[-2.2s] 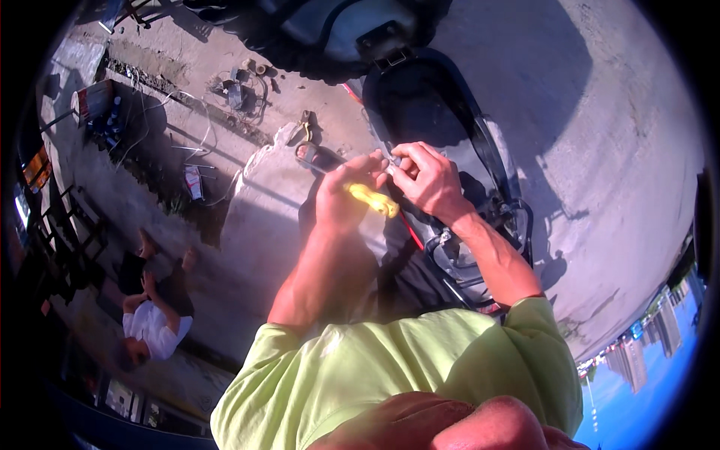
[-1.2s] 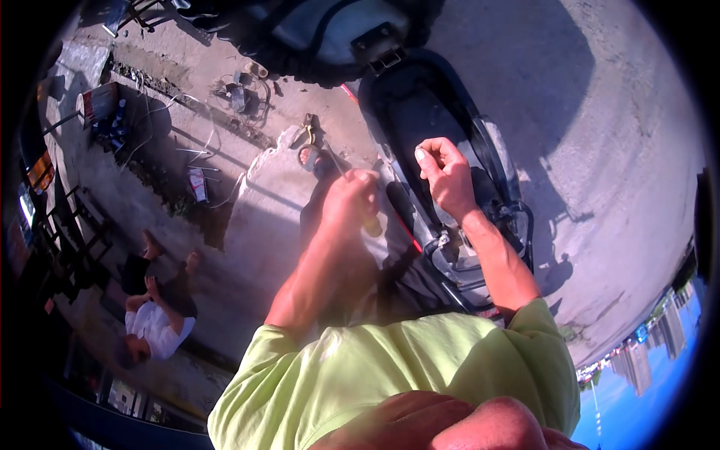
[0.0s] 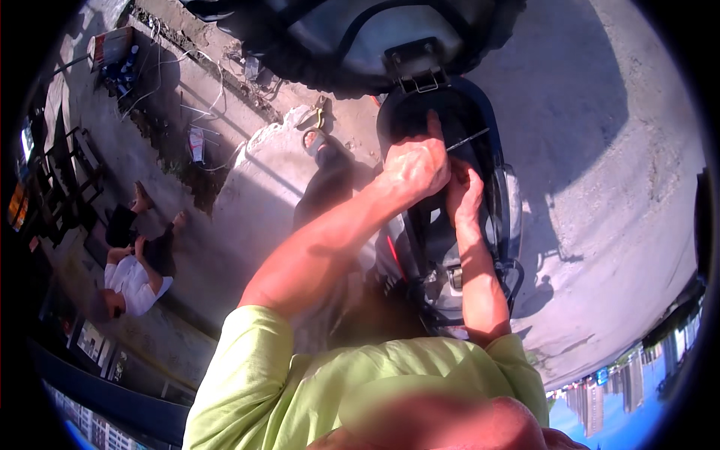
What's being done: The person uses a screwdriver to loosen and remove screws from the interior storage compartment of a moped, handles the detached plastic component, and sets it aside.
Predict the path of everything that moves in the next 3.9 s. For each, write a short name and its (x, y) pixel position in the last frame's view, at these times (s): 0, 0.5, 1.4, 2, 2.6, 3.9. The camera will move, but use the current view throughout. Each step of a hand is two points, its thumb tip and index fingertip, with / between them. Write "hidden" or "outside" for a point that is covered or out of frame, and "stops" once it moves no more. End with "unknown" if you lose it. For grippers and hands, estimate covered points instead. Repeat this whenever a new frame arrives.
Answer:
yellow-handled screwdriver: (447, 150) (450, 153) (452, 149) (452, 145) (449, 149) (474, 181)
left hand: (441, 158)/(421, 115) (443, 155)/(421, 113) (446, 152)/(426, 114) (446, 152)/(427, 115) (444, 151)/(424, 115) (452, 148)/(457, 157)
right hand: (448, 167)/(447, 157) (453, 152)/(454, 146) (454, 117)/(449, 118) (463, 115)/(454, 118) (456, 114)/(446, 115) (476, 228)/(488, 209)

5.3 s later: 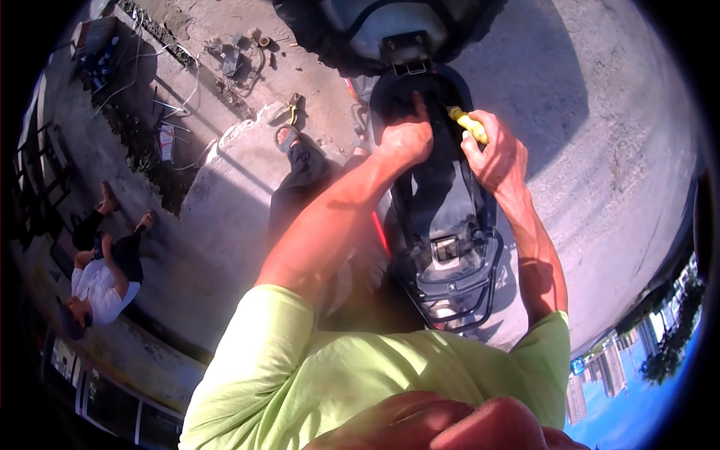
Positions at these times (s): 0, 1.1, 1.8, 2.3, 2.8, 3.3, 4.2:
yellow-handled screwdriver: (459, 116) (442, 91) (443, 88) (443, 86) (450, 84) (458, 82) (455, 79)
left hand: (423, 137)/(411, 95) (423, 138)/(410, 98) (422, 136)/(417, 134) (422, 134)/(414, 120) (422, 133)/(419, 119) (421, 135)/(411, 102) (423, 136)/(408, 95)
right hand: (470, 134)/(474, 114) (444, 97)/(444, 72) (440, 82)/(451, 74) (443, 85)/(455, 78) (441, 85)/(442, 70) (433, 92)/(458, 82) (435, 82)/(466, 78)

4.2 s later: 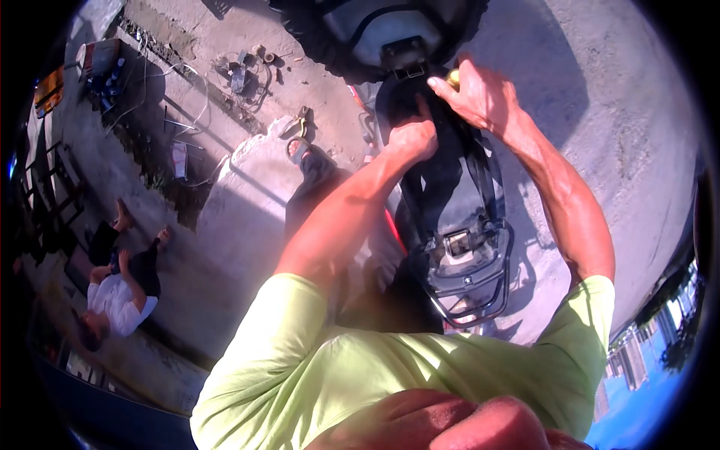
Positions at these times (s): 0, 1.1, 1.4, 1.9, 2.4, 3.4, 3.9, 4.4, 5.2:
yellow-handled screwdriver: (452, 79) hidden hidden (481, 113) (448, 177) hidden hidden hidden hidden
left hand: (429, 137)/(412, 99) (429, 140)/(410, 99) (429, 139)/(409, 97) (430, 130)/(418, 104) (415, 142)/(424, 135) (361, 180)/(366, 172) (351, 187)/(355, 180) (340, 193)/(344, 184) (331, 196)/(335, 187)
right hand: (434, 83)/(463, 77) (439, 82)/(453, 70) (442, 80)/(457, 73) (502, 101)/(510, 103) (426, 173)/(429, 163) (408, 111)/(408, 105) (410, 116)/(410, 110) (410, 113)/(414, 109) (411, 109)/(412, 96)

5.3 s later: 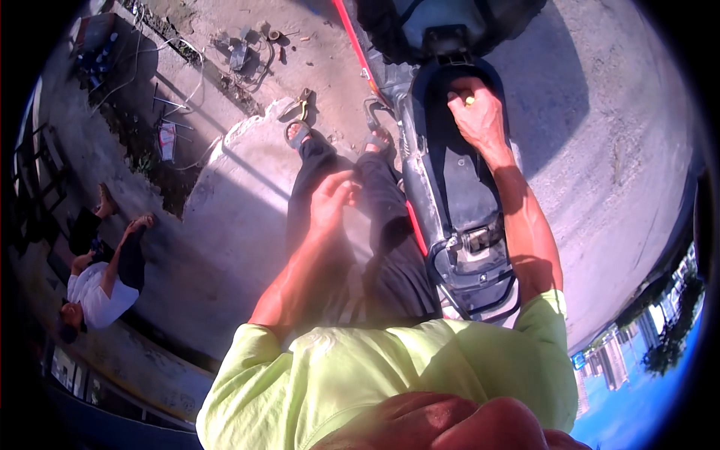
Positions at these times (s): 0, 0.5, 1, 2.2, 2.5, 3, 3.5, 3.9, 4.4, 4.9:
yellow-handled screwdriver: (468, 101) (415, 196) (409, 141) (414, 119) (415, 119) (420, 119) (429, 111) (422, 106) (428, 105) (422, 102)
left hand: (349, 184)/(351, 174) (416, 212)/(402, 140) (409, 157)/(406, 132) (431, 121)/(424, 103) (429, 120)/(423, 102) (437, 122)/(431, 102) (438, 125)/(431, 105) (432, 115)/(421, 98) (437, 113)/(425, 95) (430, 106)/(416, 95)
right hand: (452, 94)/(456, 82) (415, 235)/(412, 170) (443, 90)/(434, 102) (437, 93)/(428, 94) (431, 89)/(427, 94) (435, 94)/(427, 96) (433, 84)/(428, 96) stops

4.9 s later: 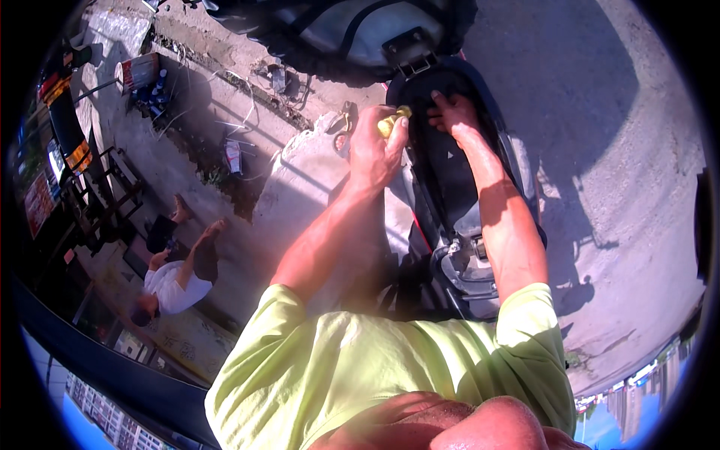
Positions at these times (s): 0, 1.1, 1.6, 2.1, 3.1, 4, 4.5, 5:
yellow-handled screwdriver: (396, 118) (407, 106) (413, 105) (419, 105) (425, 107) (431, 111) (436, 110) (454, 106)
left hand: (402, 121)/(392, 112) (409, 113)/(403, 101) (422, 113)/(422, 104) (430, 114)/(424, 100) (443, 112)/(432, 103) (447, 112)/(440, 97) stops
right hand: (431, 90)/(435, 102) (429, 89)/(434, 99) (433, 84)/(434, 104) (449, 90)/(451, 100) (419, 118)/(424, 106) (414, 127)/(417, 113) (426, 122)/(434, 115) (453, 109)/(470, 101)

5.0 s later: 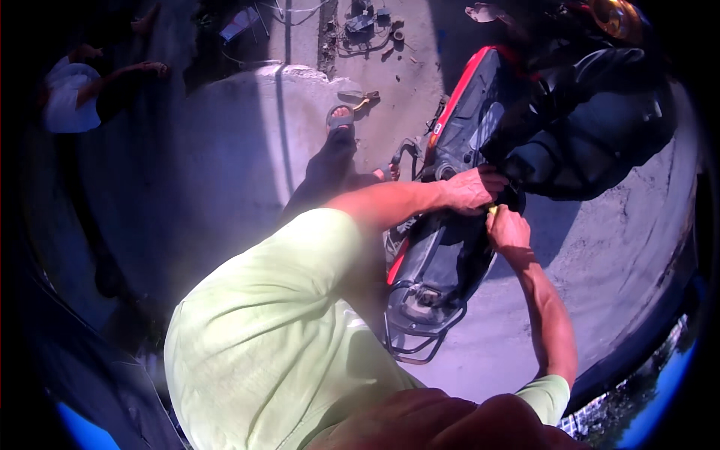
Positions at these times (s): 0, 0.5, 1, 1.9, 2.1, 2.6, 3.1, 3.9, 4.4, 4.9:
yellow-handled screwdriver: (493, 210) (492, 192) hidden hidden hidden (494, 197) (488, 199) (505, 226) (502, 253) (503, 248)
left hand: (484, 209)/(491, 198) (415, 191)/(423, 178) (363, 187)/(366, 180) (355, 177)/(355, 171) (354, 176)/(353, 169) (357, 180)/(356, 174) (349, 176)/(351, 169) (385, 195)/(383, 185) (476, 204)/(493, 187) (476, 183)/(487, 176)
right hand: (493, 212)/(500, 216) (495, 196)/(499, 205) (482, 204)/(481, 215) (491, 198)/(488, 198) (490, 193)/(490, 203) (497, 195)/(501, 202) (498, 201)/(497, 206) (506, 240)/(513, 235) (487, 261)/(497, 260) (486, 260)/(494, 259)

